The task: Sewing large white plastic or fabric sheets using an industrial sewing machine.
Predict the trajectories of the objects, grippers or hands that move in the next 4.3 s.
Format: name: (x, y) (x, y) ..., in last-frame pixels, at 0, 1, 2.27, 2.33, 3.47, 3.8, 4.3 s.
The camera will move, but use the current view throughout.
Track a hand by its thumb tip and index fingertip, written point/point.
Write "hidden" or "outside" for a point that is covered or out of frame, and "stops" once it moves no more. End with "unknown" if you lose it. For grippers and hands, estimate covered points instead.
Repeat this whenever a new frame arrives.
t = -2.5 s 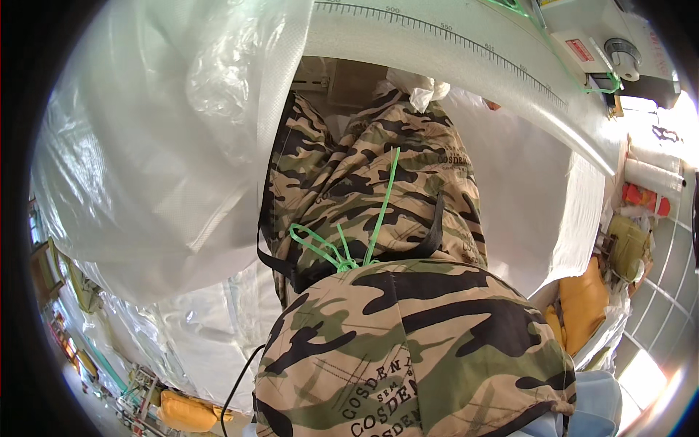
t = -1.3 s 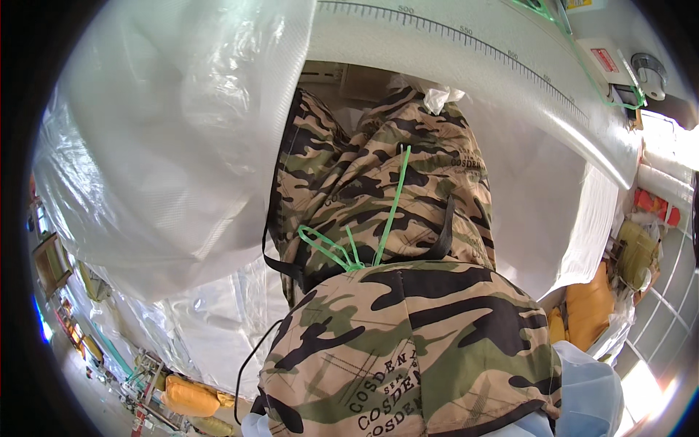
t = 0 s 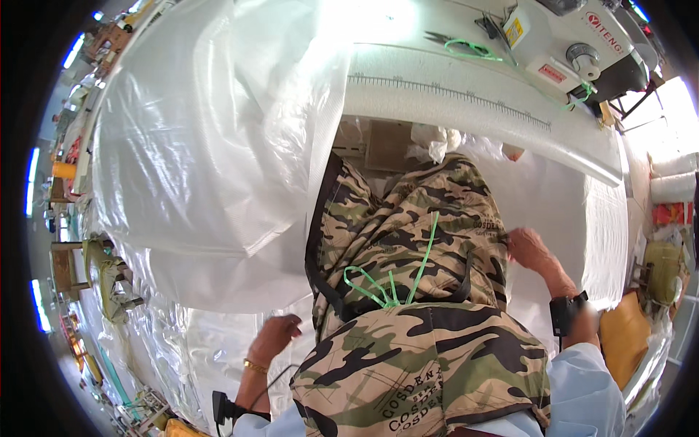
large white sheet with clear plastic liner: (218, 158) (206, 103) (240, 157) (240, 145) (239, 146) (252, 139) (251, 181)
right hand: (501, 246)/(501, 249) (218, 94)/(233, 180) (373, 181)/(375, 171) (368, 192)/(365, 182) (306, 69)/(304, 67) (282, 353)/(265, 345) (330, 205)/(301, 195)

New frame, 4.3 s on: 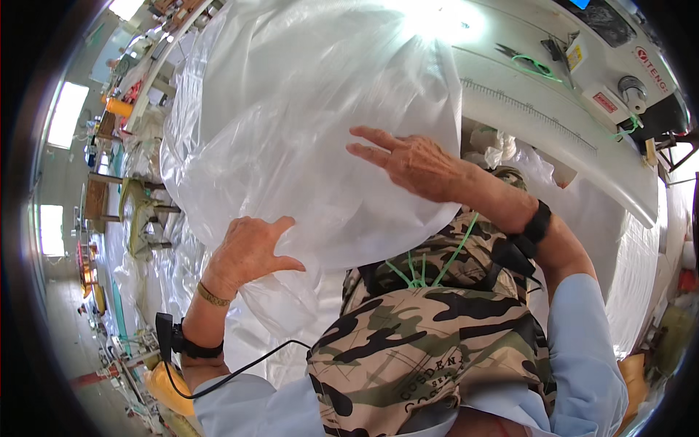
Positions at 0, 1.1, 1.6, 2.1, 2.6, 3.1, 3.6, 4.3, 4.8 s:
large white sheet with clear plastic liner: (311, 147) (302, 192) (320, 164) (327, 137) (320, 143) (323, 133) (332, 127) (303, 125) (303, 76)
left hand: (291, 264)/(287, 226) (279, 309)/(279, 303) (251, 284)/(263, 267) (343, 200)/(349, 189) (393, 174)/(392, 161) (352, 152)/(353, 164) (364, 159)/(369, 163) (395, 160)/(395, 165) (341, 135)/(341, 140)
right hand: (382, 170)/(358, 155) (406, 138)/(398, 131) (409, 233)/(403, 228) (370, 268)/(367, 260) (380, 254)/(369, 242) (387, 188)/(386, 206) (444, 174)/(459, 149) (391, 243)/(403, 239) (367, 140)/(368, 126)

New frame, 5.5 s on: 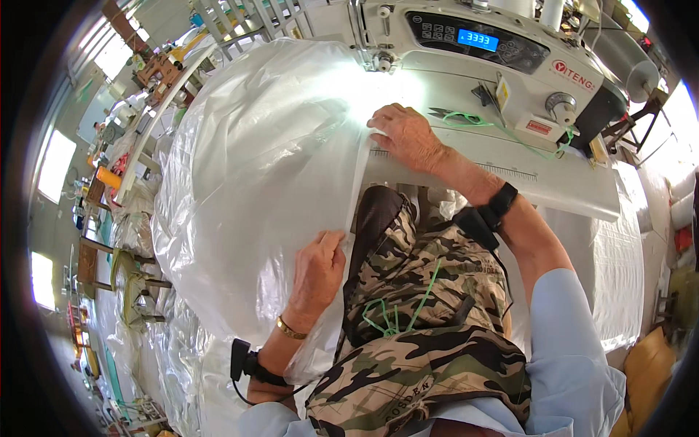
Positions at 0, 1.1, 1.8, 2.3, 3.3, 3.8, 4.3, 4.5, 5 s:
large white sheet with clear plastic liner: (262, 191) (278, 139) (289, 178) (293, 205) (299, 222) (300, 222) (298, 236) (297, 235) (291, 233)
left hand: (337, 247)/(342, 230) (347, 153)/(359, 141) (355, 215)/(349, 203) (367, 281)/(355, 269) (375, 305)/(380, 296) (349, 293)/(349, 270) (363, 365)/(349, 341) (389, 340)/(393, 306) (373, 282)/(388, 277)
right hand: (370, 141)/(374, 131) (363, 137)/(368, 114) (379, 211)/(387, 181) (381, 277)/(377, 273) (390, 283)/(383, 291) (389, 283)/(382, 298) (375, 293)/(375, 307) (373, 300)/(377, 313) (382, 311)/(392, 308)

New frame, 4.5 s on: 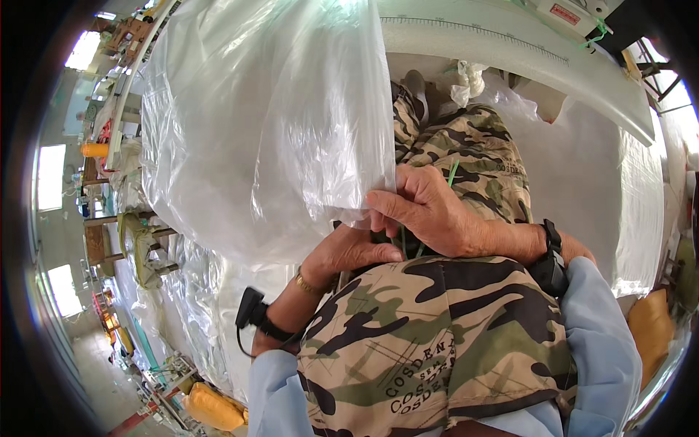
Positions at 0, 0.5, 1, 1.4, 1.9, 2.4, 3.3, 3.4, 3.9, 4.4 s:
large white sheet with clear plastic liner: (268, 126) (264, 128) (263, 143) (268, 131) (252, 78) (252, 76) (218, 58) (213, 53) (229, 42) (223, 40)
left hand: (394, 252)/(399, 208) (372, 176)/(391, 171) (381, 211)/(384, 182) (412, 248)/(422, 222) (362, 207)/(371, 192) (371, 204)/(383, 193) (347, 110)/(347, 105) (347, 89)/(346, 84) (346, 16)/(342, 19) outside
right hand: (369, 198)/(378, 215) (384, 213)/(397, 209) (396, 217)/(419, 206) (379, 162)/(385, 180) (363, 172)/(370, 190) (364, 40)/(377, 12) (359, 41)/(362, 0) (358, 41)/(360, 0) (360, 31)/(353, 3) outside

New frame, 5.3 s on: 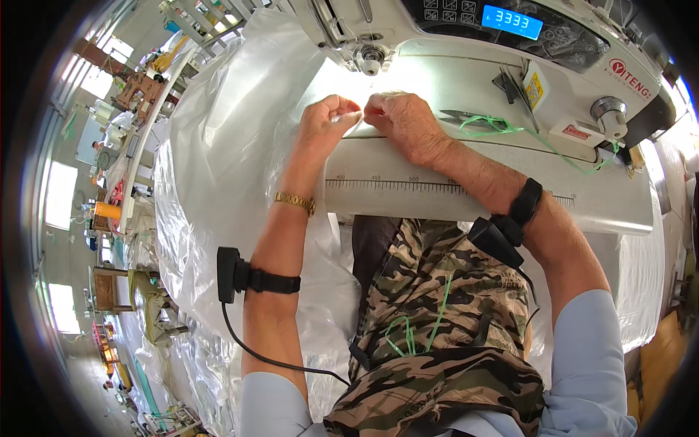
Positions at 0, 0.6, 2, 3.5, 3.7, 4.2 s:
large white sheet with clear plastic liner: (235, 175) (231, 178) (231, 157) (263, 210) (237, 196) (232, 189)
left hand: (361, 117)/(354, 115) (356, 117)/(346, 118) (345, 112)/(352, 102) (199, 141)/(191, 127) (205, 153)/(179, 148) (215, 159)/(194, 162)
right hand: (367, 119)/(372, 113) (373, 112)/(379, 108) (392, 128)/(390, 123) (397, 115)/(397, 107) (402, 119)/(400, 110) (404, 119)/(401, 109)

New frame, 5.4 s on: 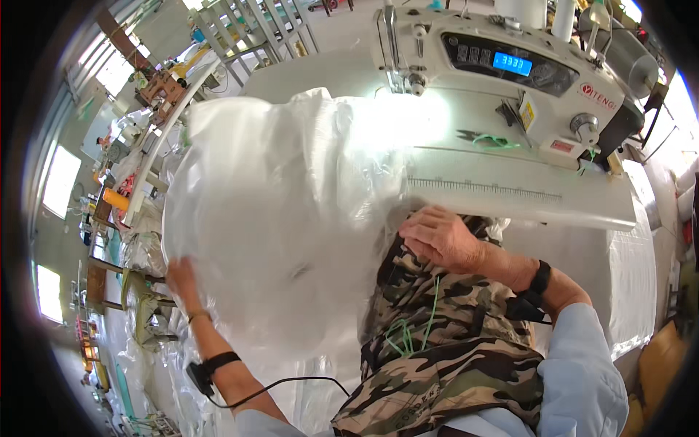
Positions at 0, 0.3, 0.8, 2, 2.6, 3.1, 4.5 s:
large white sheet with clear plastic liner: (284, 224) (269, 233) (290, 240) (291, 238) (307, 223) (305, 234) (312, 229)
left hand: (184, 257)/(174, 259) (137, 271)/(118, 260) (273, 170)/(271, 166) (267, 167)/(268, 158) (247, 189)/(246, 179) (319, 206)/(310, 186) (398, 263)/(393, 260)
right hand: (410, 244)/(406, 235) (380, 249)/(375, 258) (384, 253)/(379, 262) (376, 249)/(365, 244) (404, 270)/(398, 273) (403, 258)/(396, 254) (400, 276)/(400, 274)

